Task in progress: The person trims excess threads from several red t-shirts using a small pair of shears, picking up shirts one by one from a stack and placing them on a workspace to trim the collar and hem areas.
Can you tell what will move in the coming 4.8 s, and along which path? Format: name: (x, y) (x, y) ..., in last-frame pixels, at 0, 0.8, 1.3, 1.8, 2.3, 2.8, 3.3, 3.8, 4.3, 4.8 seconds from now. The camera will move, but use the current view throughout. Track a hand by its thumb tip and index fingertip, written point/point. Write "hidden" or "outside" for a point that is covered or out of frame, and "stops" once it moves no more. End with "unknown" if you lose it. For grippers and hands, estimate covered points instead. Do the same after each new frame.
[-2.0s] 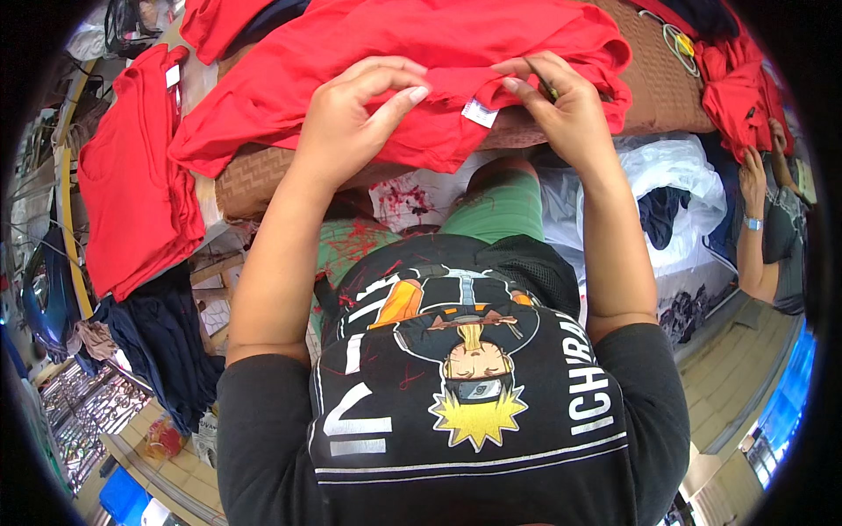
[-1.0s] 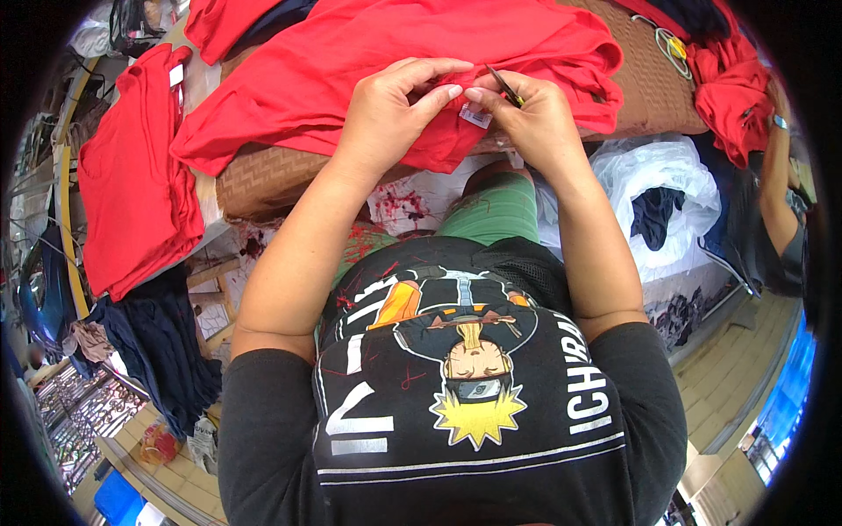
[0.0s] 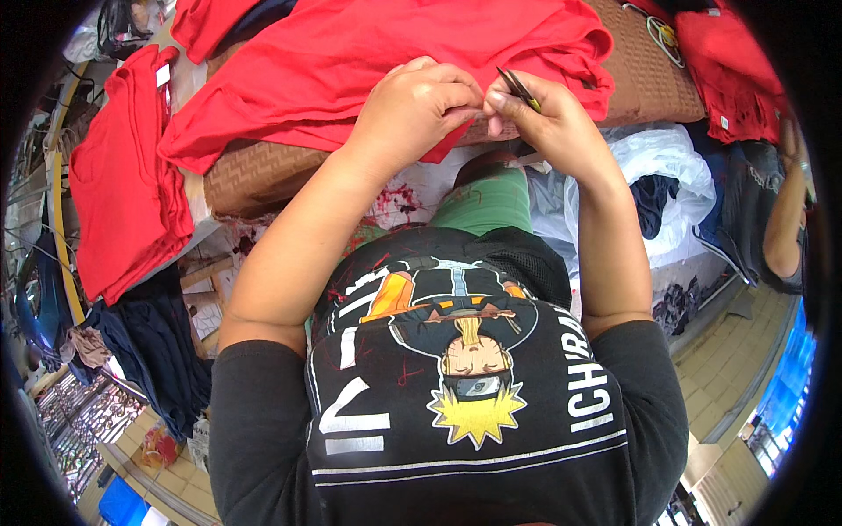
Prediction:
small yellow-handled thread shears: (520, 89) (571, 6) (510, 108) (516, 108) (520, 96) (529, 109) (540, 108) (499, 109) stops
left hand: (475, 110)/(476, 98) (467, 95)/(463, 97) (464, 93)/(460, 97) (452, 105)/(444, 103) (409, 90)/(408, 79) (372, 133)/(373, 134) (374, 195)/(366, 179) (433, 113)/(444, 94) (449, 102)/(446, 96) (459, 117)/(458, 109)
right hand: (490, 98)/(485, 110) outside (504, 118)/(504, 101) (518, 116)/(511, 99) (519, 106)/(514, 90) (506, 115)/(498, 99) (510, 110)/(504, 97) (479, 114)/(470, 100) (465, 119)/(467, 110) (471, 112)/(476, 107)

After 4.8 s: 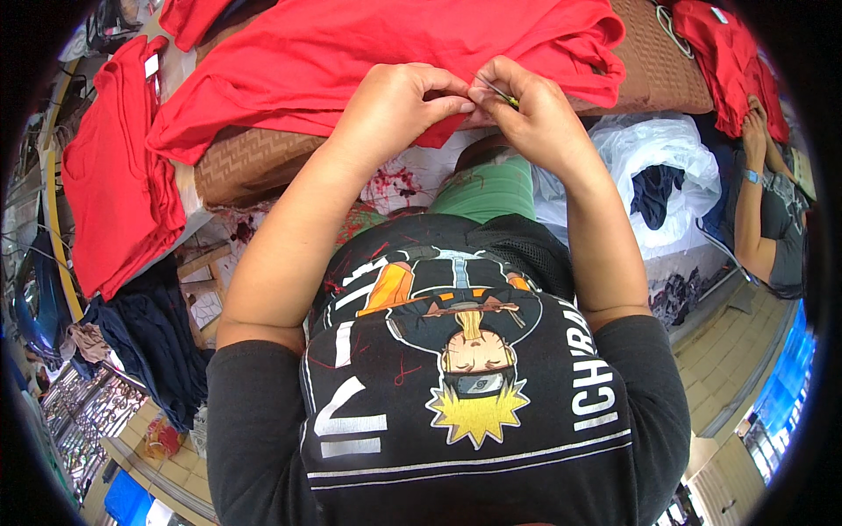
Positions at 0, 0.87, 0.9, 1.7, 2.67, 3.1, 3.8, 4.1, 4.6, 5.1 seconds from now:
small yellow-handled thread shears: (501, 93) (497, 104) (497, 104) (514, 85) (495, 88) (497, 88) (499, 87) (516, 79) (479, 71) (457, 73)
left hand: (460, 100)/(459, 91) (454, 79)/(453, 73) (453, 79)/(452, 73) (406, 102)/(408, 117) (348, 30)/(372, 75) (442, 85)/(444, 69) (454, 74)/(450, 70) (378, 83)/(365, 108) (419, 91)/(416, 80) (413, 61)/(414, 60)
right hand: (473, 95)/(478, 90) (484, 109)/(492, 96) (486, 110)/(493, 96) (493, 97)/(498, 76) (470, 99)/(469, 82) (474, 101)/(470, 77) (483, 100)/(491, 77) (494, 97)/(501, 67) (453, 78)/(462, 69) (452, 79)/(456, 67)

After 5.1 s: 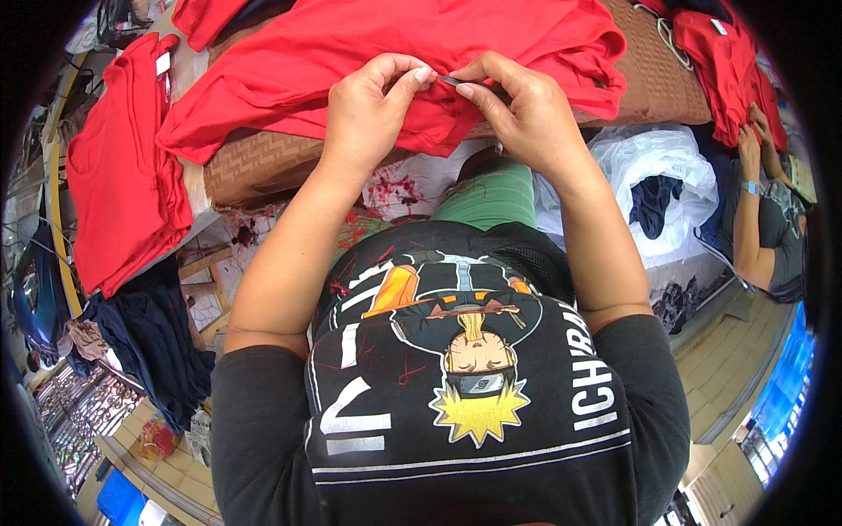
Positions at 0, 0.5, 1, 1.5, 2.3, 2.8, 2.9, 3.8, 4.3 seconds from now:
red t-shirt: (401, 53) (382, 60) (382, 60) (382, 60) (380, 38) (383, 49) (378, 48) (386, 50) (388, 47)
small yellow-handled thread shears: (467, 84) (485, 77) (508, 108) (546, 496) (487, 68) (470, 54) stops
left hand: (424, 71)/(425, 70) (321, 91)/(356, 150) (387, 207)/(395, 191) outside (297, 112)/(291, 88) (262, 174)/(258, 142) (282, 123)/(274, 100) (266, 206)/(258, 201) (216, 284)/(226, 250)
right hand: (463, 90)/(466, 79) (479, 82)/(485, 67) (507, 108)/(507, 83) outside (468, 67)/(472, 59) (448, 61)/(454, 63) stops

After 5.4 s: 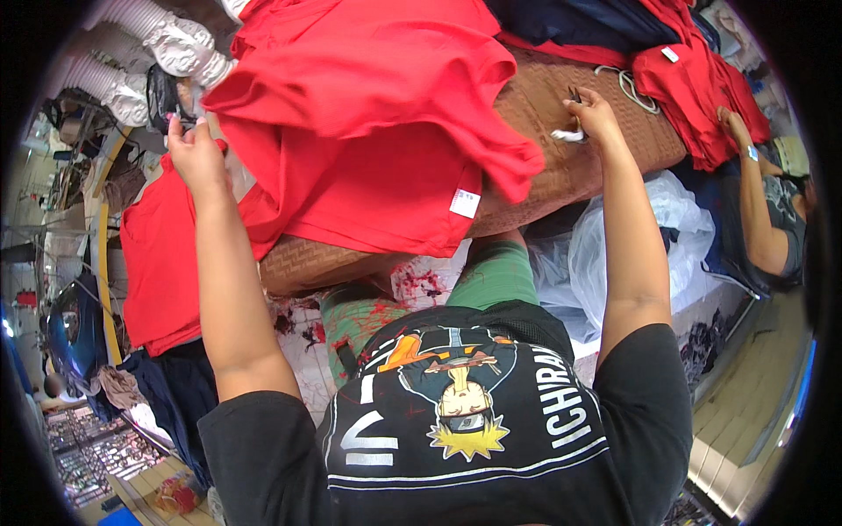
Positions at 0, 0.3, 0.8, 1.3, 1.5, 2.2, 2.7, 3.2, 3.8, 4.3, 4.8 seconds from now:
red t-shirt: (375, 112) (358, 144) (358, 144) (360, 151) (357, 171) (376, 174) (394, 178) (397, 182) (388, 191) stops
small yellow-handled thread shears: (576, 105) (550, 104) (539, 98) (543, 95) (544, 94) (548, 91) (485, 160) (476, 180) (462, 179) (437, 172) (432, 178)
left hand: (205, 111)/(189, 103) (586, 487)/(659, 453) (552, 403)/(570, 384) (251, 143)/(268, 113) (235, 175)/(243, 148) (412, 198)/(409, 182) (421, 172)/(417, 169) (420, 173)/(417, 170) (391, 162)/(393, 160) (386, 162)/(390, 159) (397, 176)/(398, 170)
right hand: (558, 99)/(572, 90) (552, 102)/(555, 75) (488, 139)/(505, 154) (524, 122)/(515, 99) (557, 104)/(540, 92) (553, 96)/(562, 82) (494, 176)/(472, 150) (459, 189)/(473, 179) (442, 188)/(460, 182) (417, 188)/(430, 172) (413, 183)/(418, 178)

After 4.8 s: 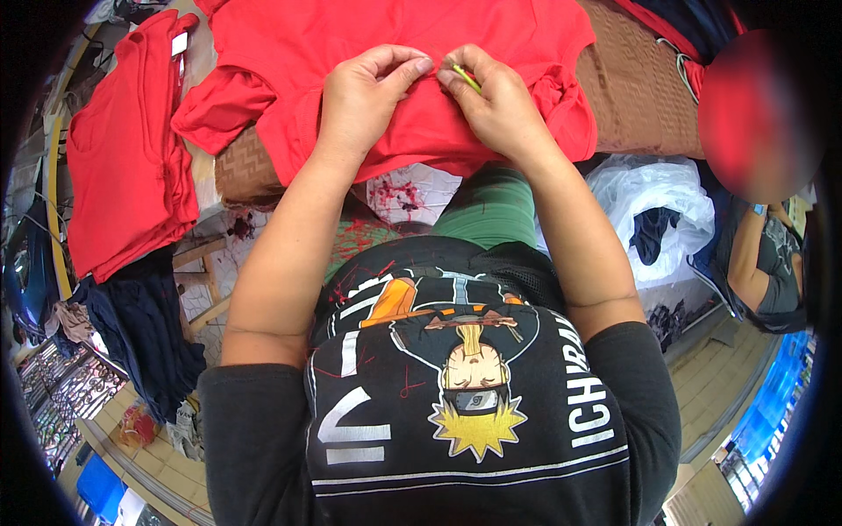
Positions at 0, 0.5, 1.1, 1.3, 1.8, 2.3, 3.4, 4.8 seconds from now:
red t-shirt: (408, 79) (403, 79) (406, 80) (405, 80) (412, 81) (385, 56) (406, 48) hidden
small yellow-handled thread shears: (464, 76) (474, 63) (465, 91) (462, 91) (607, 72) (717, 59) (623, 44) (623, 44)
left hand: (422, 63)/(423, 57) (425, 67)/(421, 66) (427, 61)/(428, 61) (427, 67)/(428, 71) (285, 96)/(292, 64) outside unknown
right hand: (442, 76)/(448, 72) (451, 66)/(457, 63) (454, 91)/(462, 89) (450, 92)/(460, 89) (575, 62)/(580, 56) (680, 28)/(690, 11) (743, 50)/(709, 40) unknown

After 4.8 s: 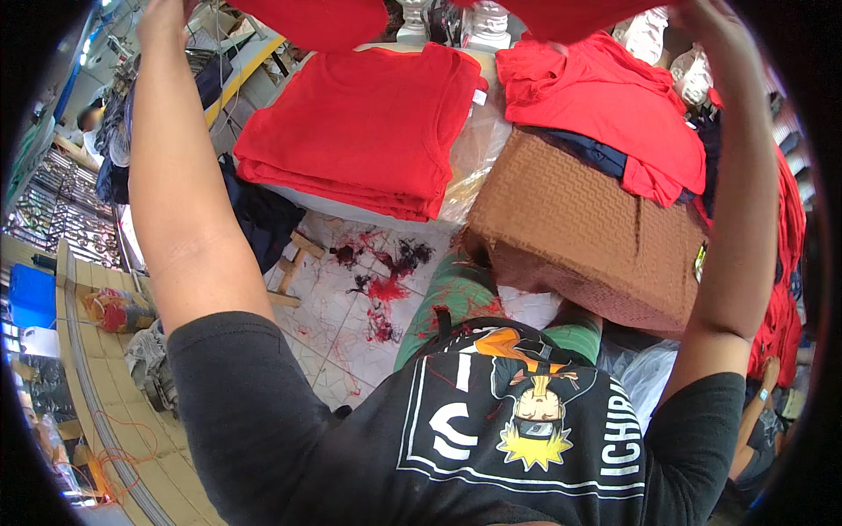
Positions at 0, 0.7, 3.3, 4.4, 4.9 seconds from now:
red t-shirt: (539, 16) (373, 106) (522, 146) stops
small yellow-handled thread shears: (700, 260) (700, 260) hidden (719, 263) (660, 289)
red t-shirt: (603, 103) (603, 103) (566, 191) (564, 200) (547, 190)
left hand: outside (518, 75)/(499, 60) outside (624, 214)/(620, 209) (589, 154)/(587, 147)
right hand: outside (611, 252)/(617, 232) (759, 180)/(765, 168) (716, 265)/(715, 266) (642, 293)/(653, 282)

